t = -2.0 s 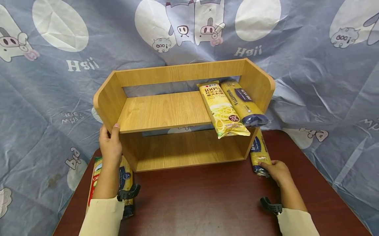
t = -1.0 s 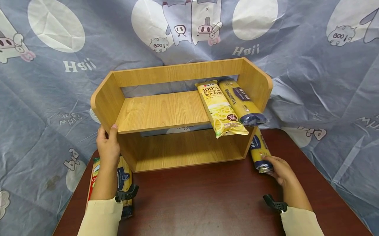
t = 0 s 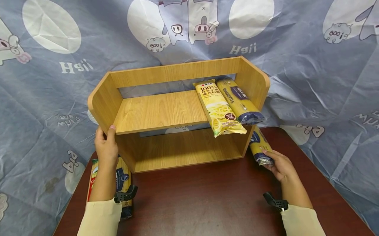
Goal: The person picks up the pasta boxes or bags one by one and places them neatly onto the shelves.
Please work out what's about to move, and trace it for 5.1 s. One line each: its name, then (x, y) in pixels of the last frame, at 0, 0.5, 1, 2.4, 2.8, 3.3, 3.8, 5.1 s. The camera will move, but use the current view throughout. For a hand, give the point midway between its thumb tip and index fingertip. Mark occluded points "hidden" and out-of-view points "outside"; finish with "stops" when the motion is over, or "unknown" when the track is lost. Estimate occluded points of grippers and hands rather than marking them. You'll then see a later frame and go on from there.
blue and yellow La Sicilia spaghetti bag: (258, 140) (261, 136) (262, 133) (271, 123) (277, 118) (283, 113) (287, 108) (251, 109)
right hand: (269, 149) (273, 145) (274, 142) (285, 135) (289, 133) (294, 131) (300, 128) (272, 133)

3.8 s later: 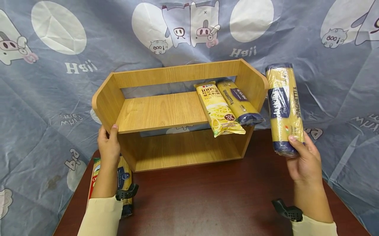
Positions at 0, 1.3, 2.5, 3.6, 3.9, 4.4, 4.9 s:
blue and yellow La Sicilia spaghetti bag: (285, 109) (250, 110) (214, 123) (197, 129) (196, 127) (195, 121) (195, 117)
right hand: (297, 130) (270, 134) (233, 139) (212, 145) (210, 142) (209, 135) (209, 128)

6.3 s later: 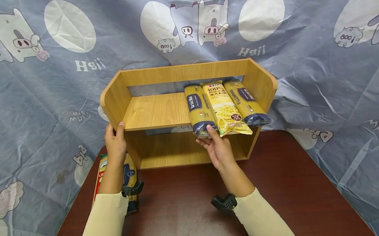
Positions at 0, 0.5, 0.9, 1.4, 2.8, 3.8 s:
left hand: (124, 119) (125, 119) (124, 130) (119, 148) (104, 182) (104, 195)
right hand: (213, 125) (219, 147) (242, 144) (264, 117) (270, 81) (273, 85)

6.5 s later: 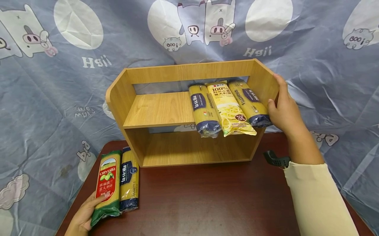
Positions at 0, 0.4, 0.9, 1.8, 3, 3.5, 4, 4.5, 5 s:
green and red Olivoila spaghetti bag: (108, 184) (106, 181) (105, 176) (102, 170) (100, 166) (104, 167) (109, 162) (121, 158) (132, 153)
left hand: (110, 191) (109, 189) (109, 184) (109, 182) (108, 180) (111, 180) (115, 175) (126, 170) (136, 165)

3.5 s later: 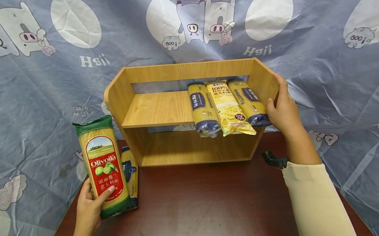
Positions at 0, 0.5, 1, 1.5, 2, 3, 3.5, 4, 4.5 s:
green and red Olivoila spaghetti bag: (102, 167) (108, 162) (120, 157) (130, 153) (137, 151) (142, 141) (147, 133) (150, 127) (152, 124)
left hand: (110, 179) (114, 175) (125, 170) (135, 165) (140, 162) (143, 148) (148, 139) (152, 131) (150, 124)

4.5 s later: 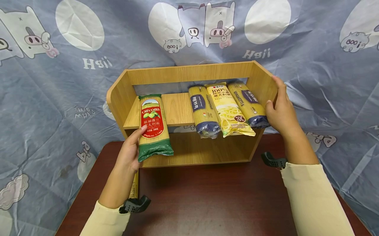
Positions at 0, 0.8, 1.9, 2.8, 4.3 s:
green and red Olivoila spaghetti bag: (153, 125) (154, 126) (167, 121) (180, 113) (181, 113)
left hand: (151, 125) (147, 137) (162, 132) (176, 123) (166, 136)

